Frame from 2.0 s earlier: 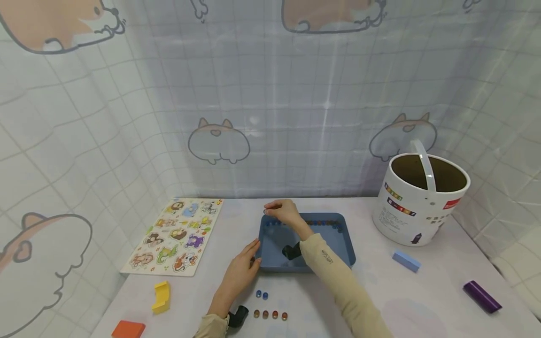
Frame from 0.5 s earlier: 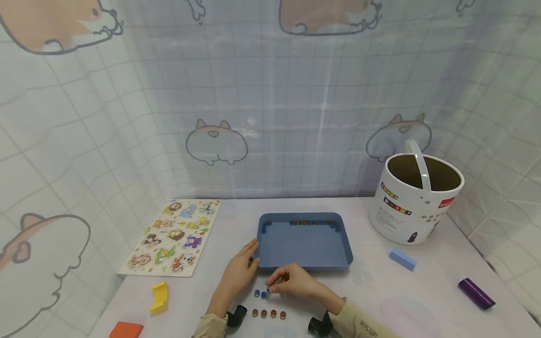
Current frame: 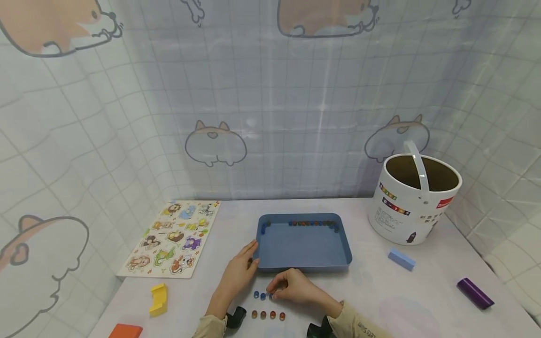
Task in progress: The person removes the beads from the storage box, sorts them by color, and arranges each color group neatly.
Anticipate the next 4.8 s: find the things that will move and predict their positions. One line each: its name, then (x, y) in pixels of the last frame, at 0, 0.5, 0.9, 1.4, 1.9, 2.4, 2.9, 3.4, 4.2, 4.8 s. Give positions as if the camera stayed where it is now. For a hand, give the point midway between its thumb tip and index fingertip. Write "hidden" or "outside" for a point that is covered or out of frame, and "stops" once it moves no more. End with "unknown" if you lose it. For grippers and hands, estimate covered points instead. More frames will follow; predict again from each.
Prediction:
blue glass bead: hidden hidden hidden hidden hidden hidden hidden (266, 221) (273, 214) (276, 245)
right hand: (262, 298) (261, 277) (265, 224) (263, 213) (257, 223) (256, 231) (254, 232) (257, 221) (266, 214) (270, 246)

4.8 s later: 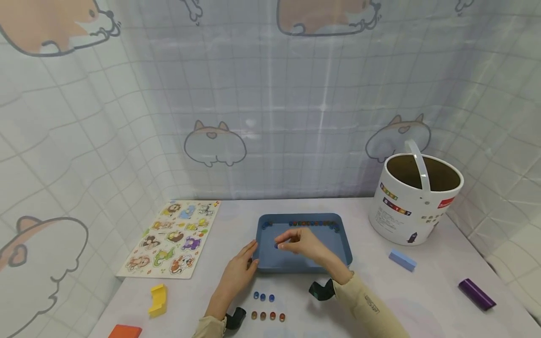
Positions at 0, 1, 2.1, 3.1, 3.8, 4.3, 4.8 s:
blue glass bead: (276, 246) (279, 295) stops
right hand: (270, 246) (272, 298) (276, 265) (265, 212) (256, 221) (254, 230) (256, 225)

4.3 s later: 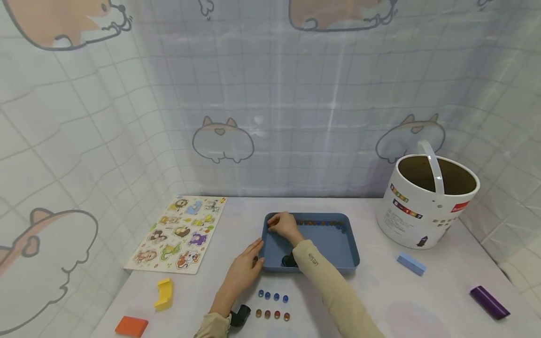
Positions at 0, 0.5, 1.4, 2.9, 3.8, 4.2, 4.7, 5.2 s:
blue glass bead: hidden (271, 222) (281, 229) (294, 298) stops
right hand: (260, 228) (262, 223) (274, 230) (287, 303) (287, 250) (280, 214) (268, 215) (265, 222)

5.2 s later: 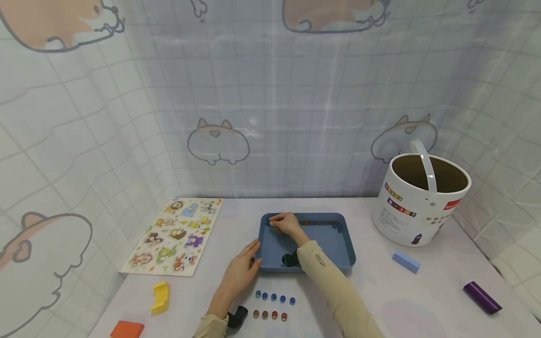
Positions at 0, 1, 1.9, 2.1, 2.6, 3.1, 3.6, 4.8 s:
blue glass bead: hidden hidden (272, 219) (278, 217) (292, 236) (291, 267) (299, 291) (298, 299)
right hand: (262, 223) (259, 227) (264, 220) (271, 217) (285, 238) (284, 270) (292, 298) (290, 231)

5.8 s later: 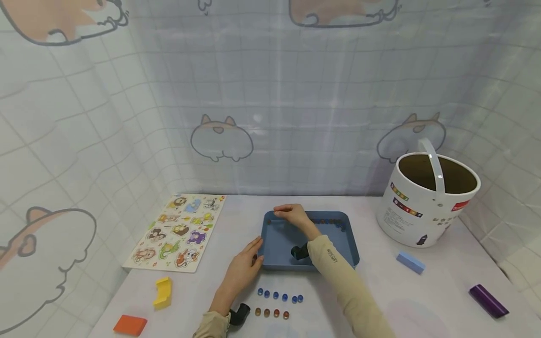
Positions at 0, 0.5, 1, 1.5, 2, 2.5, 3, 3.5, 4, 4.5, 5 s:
amber glass bead: (270, 223) (270, 223) (269, 224) (276, 215) (283, 228) (291, 277) (293, 312) stops
right hand: (267, 212) (261, 222) (260, 224) (268, 215) (275, 229) (284, 279) (286, 318) (285, 317) (293, 240) (291, 209) (292, 217)

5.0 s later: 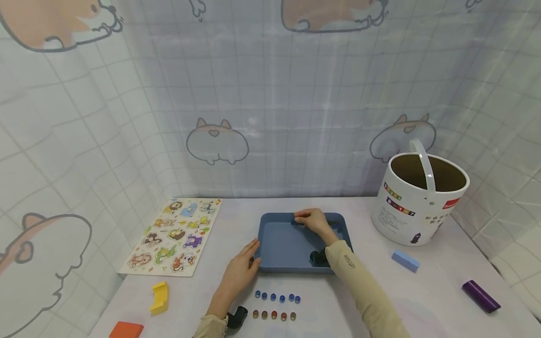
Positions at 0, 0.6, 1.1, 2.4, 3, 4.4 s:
reddish-brown glass bead: hidden (298, 222) (296, 214) (303, 289) (300, 316) (302, 317)
right hand: (288, 218) (289, 225) (289, 215) (295, 292) (293, 322) (270, 209)

